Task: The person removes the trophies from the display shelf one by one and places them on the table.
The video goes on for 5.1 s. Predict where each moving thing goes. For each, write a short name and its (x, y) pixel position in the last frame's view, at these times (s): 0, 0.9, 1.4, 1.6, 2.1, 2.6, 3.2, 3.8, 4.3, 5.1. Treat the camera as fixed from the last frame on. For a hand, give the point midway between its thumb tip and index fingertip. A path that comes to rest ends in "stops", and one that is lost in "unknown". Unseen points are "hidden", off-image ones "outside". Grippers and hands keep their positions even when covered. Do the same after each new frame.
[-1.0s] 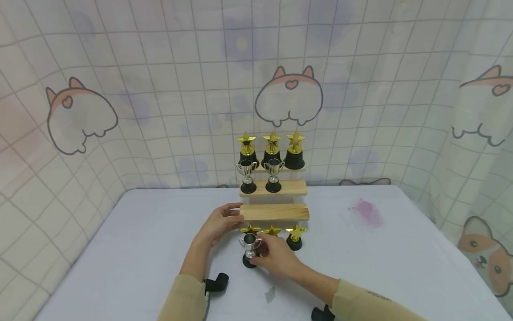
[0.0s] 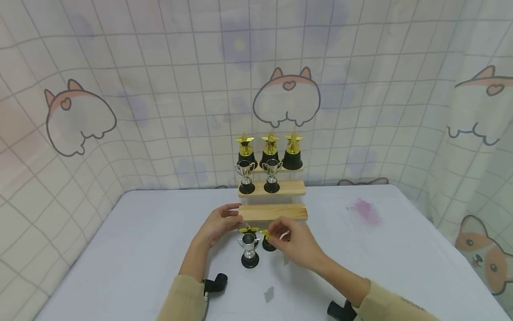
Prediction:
small silver cup trophy: (272, 177) (272, 177) (272, 177) (272, 177) (270, 176) (271, 175) (272, 176) (275, 179) (278, 187) (281, 202)
right hand: (268, 233) (277, 183) (275, 177) (273, 178) (270, 179) (269, 179) (270, 179) (272, 183) (275, 190) (279, 204)

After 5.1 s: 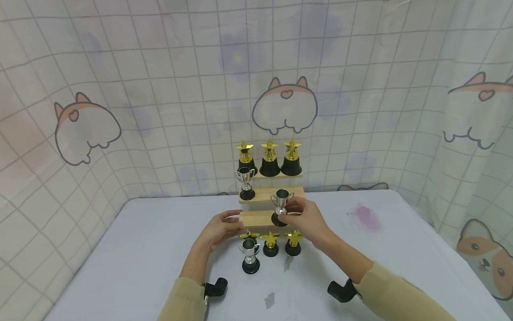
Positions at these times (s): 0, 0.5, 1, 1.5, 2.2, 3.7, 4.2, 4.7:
small silver cup trophy: (281, 208) (280, 221) (278, 232) (275, 244) (273, 254) stops
right hand: (279, 210) (278, 223) (275, 234) (272, 245) (269, 254) (267, 256) (268, 255) (269, 252)

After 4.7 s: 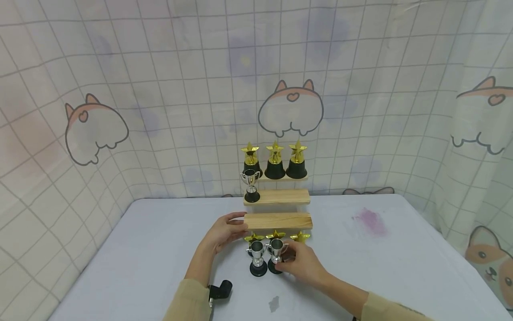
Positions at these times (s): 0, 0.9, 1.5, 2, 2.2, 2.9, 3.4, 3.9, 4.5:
right hand: (273, 256) (290, 241) (283, 215) (271, 198) (267, 194) (256, 189) (253, 188) stops

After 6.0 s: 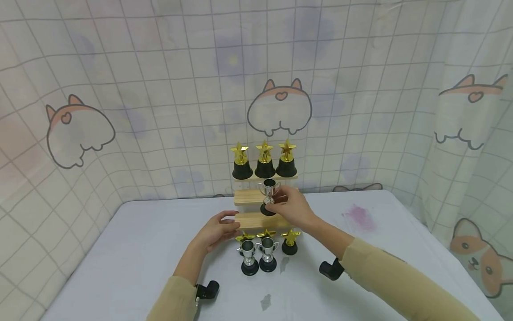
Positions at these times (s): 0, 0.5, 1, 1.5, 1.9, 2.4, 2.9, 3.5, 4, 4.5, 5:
small silver cup trophy: (269, 197) (274, 205) (287, 213) (297, 225) (300, 235) (296, 247) (294, 251) (292, 251) stops
right hand: (267, 201) (272, 208) (283, 217) (293, 229) (295, 238) (293, 249) (291, 253) (289, 254) (288, 253) (294, 249) (306, 233)

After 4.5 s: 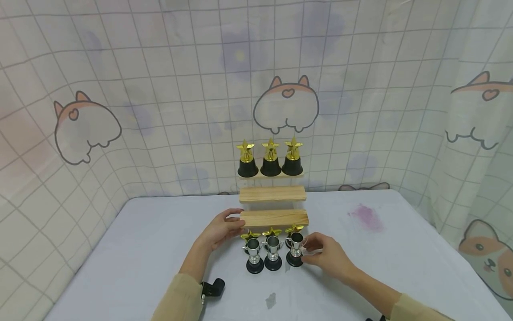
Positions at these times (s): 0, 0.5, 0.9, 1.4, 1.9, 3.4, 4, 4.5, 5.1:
gold star trophy with tall black base: (293, 157) (293, 157) (293, 157) (293, 157) (293, 157) (292, 158) (293, 157) (299, 159) (303, 166)
right hand: (300, 248) (312, 232) (312, 214) (309, 203) (306, 186) (291, 158) (291, 157) (297, 159) (301, 167)

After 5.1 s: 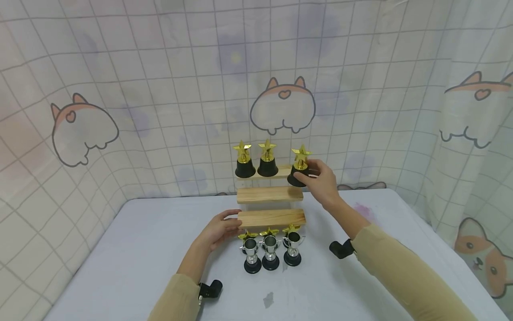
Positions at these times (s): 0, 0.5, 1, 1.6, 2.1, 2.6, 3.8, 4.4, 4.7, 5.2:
gold star trophy with tall black base: (300, 167) (301, 178) (303, 191) (304, 207) (297, 223) (290, 242) (266, 274) (258, 281) (255, 280) (252, 279)
right hand: (298, 167) (299, 179) (302, 192) (301, 207) (294, 221) (287, 239) (265, 265) (256, 274) (254, 274) (249, 273)

